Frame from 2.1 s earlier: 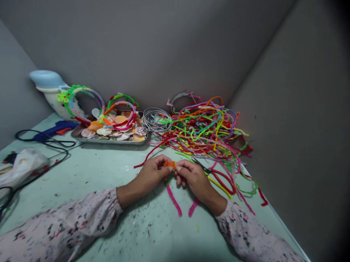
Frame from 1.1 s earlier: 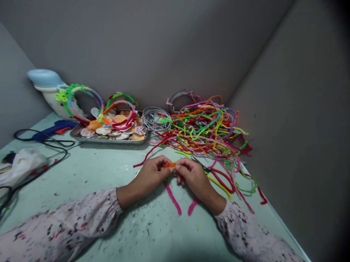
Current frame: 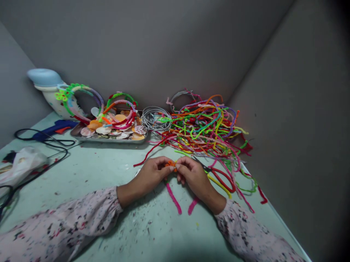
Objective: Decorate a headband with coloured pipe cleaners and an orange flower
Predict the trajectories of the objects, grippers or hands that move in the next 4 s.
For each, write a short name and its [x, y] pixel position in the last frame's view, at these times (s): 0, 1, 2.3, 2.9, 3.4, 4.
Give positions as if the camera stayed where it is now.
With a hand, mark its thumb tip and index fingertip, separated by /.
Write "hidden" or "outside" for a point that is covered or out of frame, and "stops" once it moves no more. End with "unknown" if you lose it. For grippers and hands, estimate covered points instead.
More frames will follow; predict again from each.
left hand: [175, 168]/[176, 170] [175, 167]/[175, 169] [172, 162]/[171, 168] [172, 159]/[171, 168] [172, 160]/[169, 169] [174, 165]/[172, 169]

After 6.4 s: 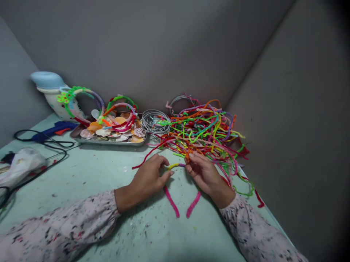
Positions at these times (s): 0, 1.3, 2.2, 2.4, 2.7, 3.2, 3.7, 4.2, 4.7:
orange pipe-cleaner flower: [188, 156] [179, 168] [176, 169] [176, 169] [176, 168] [176, 167] stops
pink, green and yellow wrapped headband: [169, 195] [187, 204] [189, 205] [190, 206] [189, 206] [189, 209] stops
right hand: [190, 156]/[190, 157] [181, 168]/[179, 165] [179, 168]/[176, 162] [179, 168]/[177, 163] [177, 171]/[174, 165] [176, 171]/[173, 164] [177, 171]/[173, 162] stops

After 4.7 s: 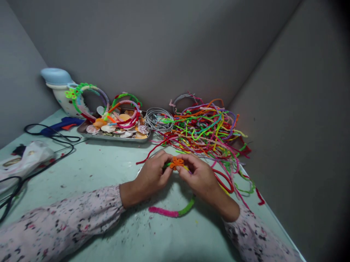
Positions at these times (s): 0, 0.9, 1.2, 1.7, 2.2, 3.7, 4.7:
left hand: [170, 167]/[174, 166] [177, 166]/[175, 169] [176, 168]/[175, 169] [175, 168]/[174, 170] [176, 165]/[176, 168] [176, 161]/[172, 165] [175, 165]/[173, 168]
right hand: [180, 168]/[175, 157] [181, 168]/[176, 157] [181, 166]/[177, 157] [181, 167]/[177, 157] [180, 166]/[174, 159] [180, 169]/[173, 165] [180, 170]/[176, 161]

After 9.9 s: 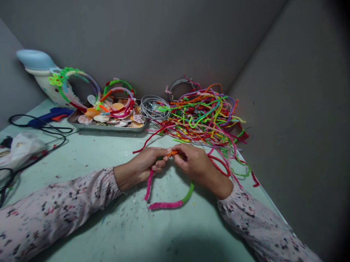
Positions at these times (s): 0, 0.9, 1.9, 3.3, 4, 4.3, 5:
pink, green and yellow wrapped headband: [190, 193] [190, 195] [190, 193] [191, 190] [188, 181] stops
left hand: [171, 153]/[170, 156] [172, 153]/[171, 155] [171, 152]/[172, 156] [173, 150]/[172, 157] [173, 145]/[170, 153] [173, 147]/[168, 157] [174, 144]/[176, 156]
right hand: [177, 156]/[171, 152] [175, 157]/[171, 151] [172, 156]/[171, 147] [171, 156]/[171, 146] [175, 151]/[173, 144] [177, 145]/[173, 149] [176, 146]/[174, 152]

